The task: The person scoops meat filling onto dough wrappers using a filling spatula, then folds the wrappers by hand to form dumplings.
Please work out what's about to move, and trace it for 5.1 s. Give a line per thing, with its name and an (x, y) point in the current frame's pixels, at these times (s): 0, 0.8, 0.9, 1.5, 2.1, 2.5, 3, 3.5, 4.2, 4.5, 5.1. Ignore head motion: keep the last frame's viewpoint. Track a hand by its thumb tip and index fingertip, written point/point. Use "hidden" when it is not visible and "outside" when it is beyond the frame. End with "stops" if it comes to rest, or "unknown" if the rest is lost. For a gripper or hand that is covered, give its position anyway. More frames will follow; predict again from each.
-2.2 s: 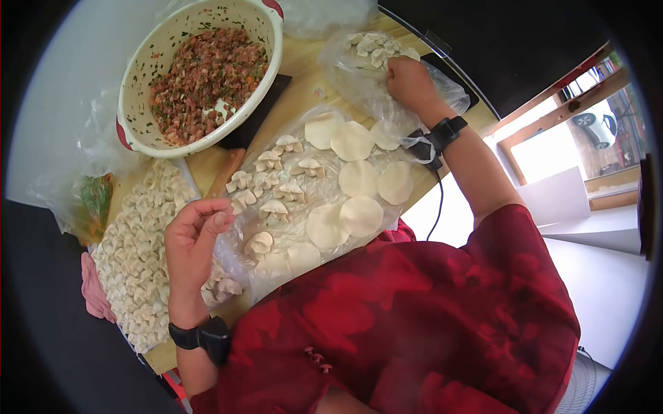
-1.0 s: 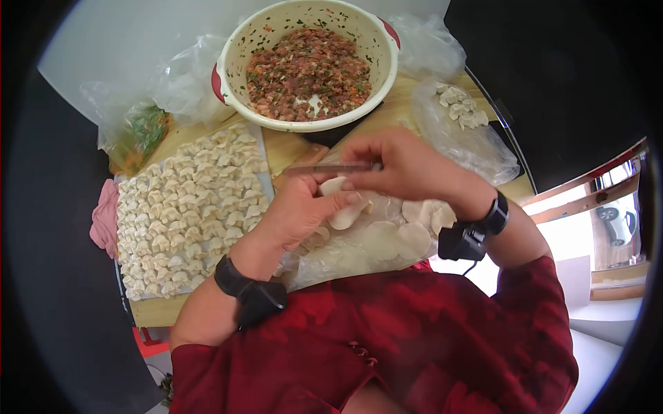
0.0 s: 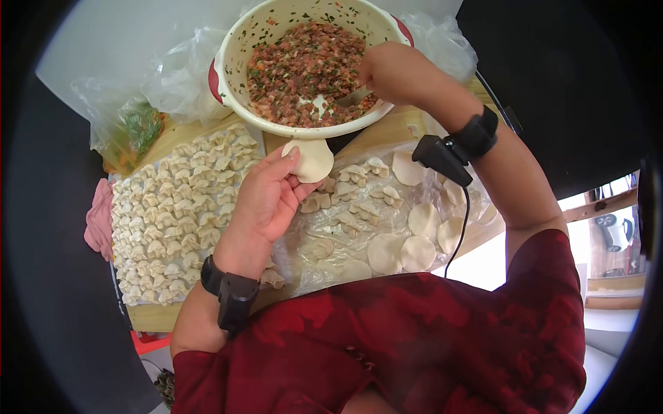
metal filling spatula: (354, 96) (346, 115) (339, 121) (321, 132) (339, 81) (326, 101) (342, 107) (348, 79) (331, 111) (325, 116) (416, 141)
round dough wrapper: (309, 159) (310, 156) (310, 155) (298, 146) (304, 120) (304, 109) (307, 120) (312, 128) (326, 136) (326, 132) (311, 222)
left hand: (294, 148)/(308, 141) (280, 141)/(300, 135) (277, 143)/(301, 136) (259, 131)/(289, 123) (266, 103)/(294, 95) (268, 94)/(296, 87) (269, 107)/(301, 95) (318, 125)/(327, 111) (318, 142)/(317, 127) (322, 137)/(321, 133) (303, 216)/(306, 212)
right hand: (378, 81)/(377, 84) (368, 112)/(365, 108) (367, 122)/(363, 117) (372, 138)/(352, 125) (373, 94)/(363, 80) (367, 115)/(356, 101) (341, 133)/(342, 120) (332, 122)/(341, 121) (340, 134)/(346, 131) (349, 135)/(354, 134) (415, 169)/(404, 173)

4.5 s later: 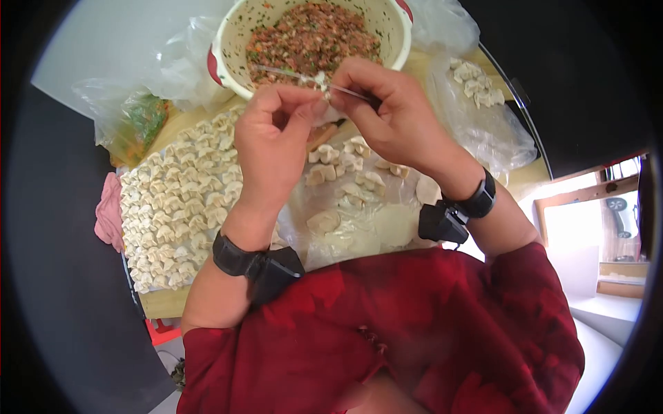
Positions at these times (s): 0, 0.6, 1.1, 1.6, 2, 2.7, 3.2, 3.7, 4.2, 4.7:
metal filling spatula: (319, 83) (417, 106) (400, 190) (386, 160) (344, 48) (328, 75) (320, 89) (305, 80) (325, 85) (324, 86)
round dough wrapper: (323, 100) (316, 194) (315, 203) stops
round dough wrapper: (394, 225) (394, 225) (395, 226) (376, 192) (328, 168) (296, 126) (294, 127) (284, 132) stops
left hand: (318, 105)/(317, 101) (307, 188)/(309, 184) (297, 189)/(299, 181) (336, 184)/(342, 164) (326, 149)/(337, 149) (281, 115)/(294, 107) (278, 115)/(291, 108) (259, 125)/(277, 116) (263, 123)/(277, 115) (256, 121)/(272, 112)
right hand: (344, 100)/(349, 98) (417, 135)/(406, 139) (410, 213)/(414, 199) (393, 197)/(392, 189) (373, 72)/(372, 74) (364, 74)/(363, 75) (333, 82)/(331, 81) (327, 76)/(325, 75) (337, 78)/(332, 78) (340, 80)/(339, 80)

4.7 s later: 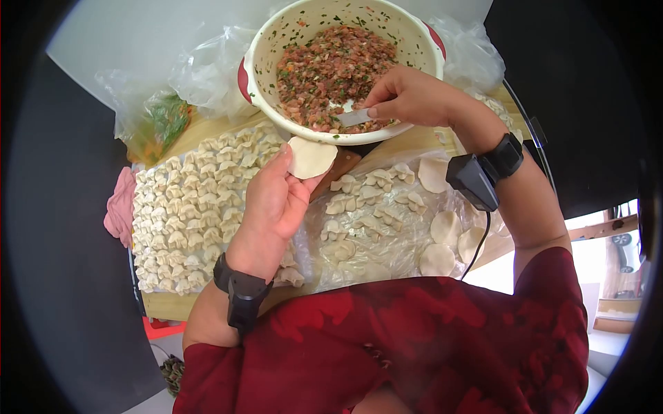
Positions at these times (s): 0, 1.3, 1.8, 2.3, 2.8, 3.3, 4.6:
metal filling spatula: (355, 117) (332, 99) (335, 111) (347, 92) (360, 91) (359, 88) (364, 76)
round dough wrapper: (311, 157) (305, 104) (312, 114) (317, 113) (317, 108) (316, 103) (340, 120)
left hand: (285, 145)/(301, 137) (277, 93)/(292, 79) (282, 98)/(301, 86) (285, 97)/(305, 86) (289, 92)/(306, 82) (288, 88)/(304, 79) (326, 110)/(341, 102)
right hand: (372, 114)/(370, 113) (390, 126)/(359, 102) (397, 128)/(368, 111) (391, 109)/(373, 96) (393, 110)/(381, 98) (386, 109)/(376, 98) (366, 109)/(361, 112)

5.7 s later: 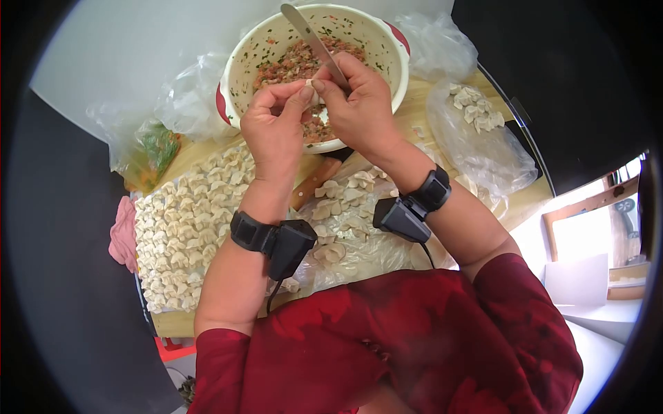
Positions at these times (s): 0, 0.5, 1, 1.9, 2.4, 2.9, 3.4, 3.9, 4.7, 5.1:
metal filling spatula: (316, 47) (331, 77) (358, 93) (399, 165) (421, 229) (427, 217) (425, 186) (334, 110) (328, 125) (329, 128)
round dough wrapper: (312, 93) (320, 112) (338, 123) (339, 249) (369, 254) (376, 235) (354, 236) stops
round dough wrapper: (426, 255) (426, 255) (426, 255) (426, 255) (428, 259) (432, 247) (419, 218) (305, 190) (304, 170) (301, 169)
left hand: (305, 89)/(303, 85) (318, 103)/(320, 94) (316, 116)/(317, 92) (334, 255)/(338, 246) (371, 254)/(371, 245) (380, 242)/(380, 238) (399, 218)/(407, 204) (304, 179)/(315, 173) (282, 157)/(301, 149) (279, 159)/(297, 151)
right hand: (320, 85)/(324, 83) (361, 102)/(354, 97) (357, 125)/(363, 122) (403, 195)/(399, 197) (431, 246)/(435, 236) (436, 236)/(439, 230) (424, 225)/(422, 217) (360, 105)/(354, 99) (346, 120)/(340, 117) (357, 128)/(346, 125)

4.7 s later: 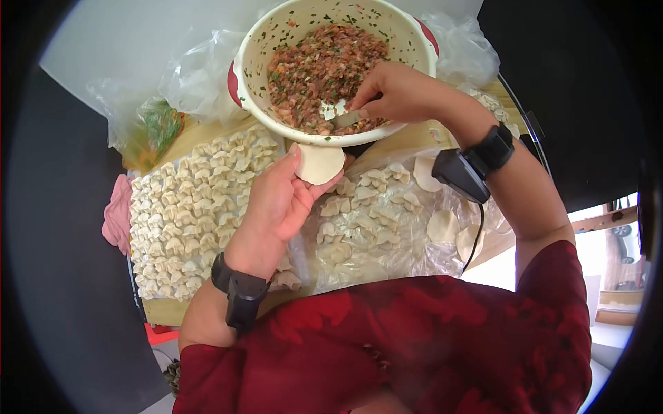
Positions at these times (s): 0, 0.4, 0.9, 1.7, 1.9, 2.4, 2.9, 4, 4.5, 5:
metal filling spatula: (347, 118) (351, 122) (330, 159) (360, 82) (338, 99) (340, 150) (330, 92) (342, 88) (331, 105) (368, 138)
round dough wrapper: (319, 164) (316, 163) (307, 172) (311, 101) (316, 101) (317, 114) (325, 128) (327, 131) (338, 135) (359, 181)
left hand: (296, 147)/(316, 141) (293, 150)/(312, 142) (282, 157)/(306, 148) (282, 96)/(300, 83) (286, 95)/(303, 82) (280, 104)/(313, 92) (335, 126)/(348, 113) (312, 131)/(314, 108) (329, 137)/(324, 129) (338, 166)/(335, 158)
right hand: (367, 115)/(361, 111) (381, 125)/(369, 120) (388, 173)/(361, 155) (391, 101)/(378, 85) (383, 115)/(364, 100) (355, 141)/(347, 122) (344, 125)/(345, 117) (339, 134)/(346, 125) (342, 134)/(346, 129) (373, 160)/(360, 155)

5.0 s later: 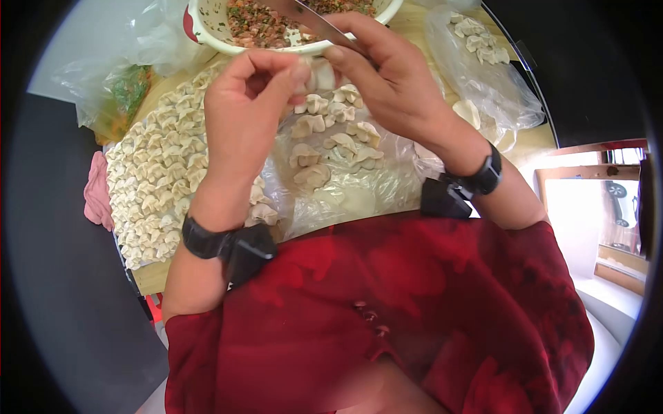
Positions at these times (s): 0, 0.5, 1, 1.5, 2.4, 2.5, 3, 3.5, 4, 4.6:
metal filling spatula: (323, 28) (404, 158) (346, 198) (410, 155) (414, 140) (416, 120) (360, 48) (311, 27) (285, 26) (295, 31)
round dough wrapper: (319, 76) (348, 183) (302, 185) (351, 180) (346, 184) stops
round dough wrapper: (355, 202) (355, 202) (357, 207) (398, 175) (403, 163) stops
round dough wrapper: (323, 206) (323, 206) (323, 206) (323, 206) (311, 180) (305, 169) (340, 100) (289, 104) (262, 96) (262, 87)
left hand: (292, 61)/(289, 56) (337, 177)/(334, 172) (286, 184)/(283, 183) (345, 184)/(346, 177) (320, 190)/(326, 183) (315, 173)/(321, 167) (358, 97)/(348, 72) (278, 82)/(283, 73) (233, 77)/(254, 75) (229, 70)/(248, 62)
right hand: (331, 49)/(318, 49) (408, 182)/(408, 177) (365, 208)/(365, 195) (418, 179)/(423, 175) (422, 161)/(426, 156) (430, 147)/(431, 142) (362, 101)/(355, 86) (331, 11)/(332, 15) (318, 18)/(311, 18) (317, 21)/(312, 24)

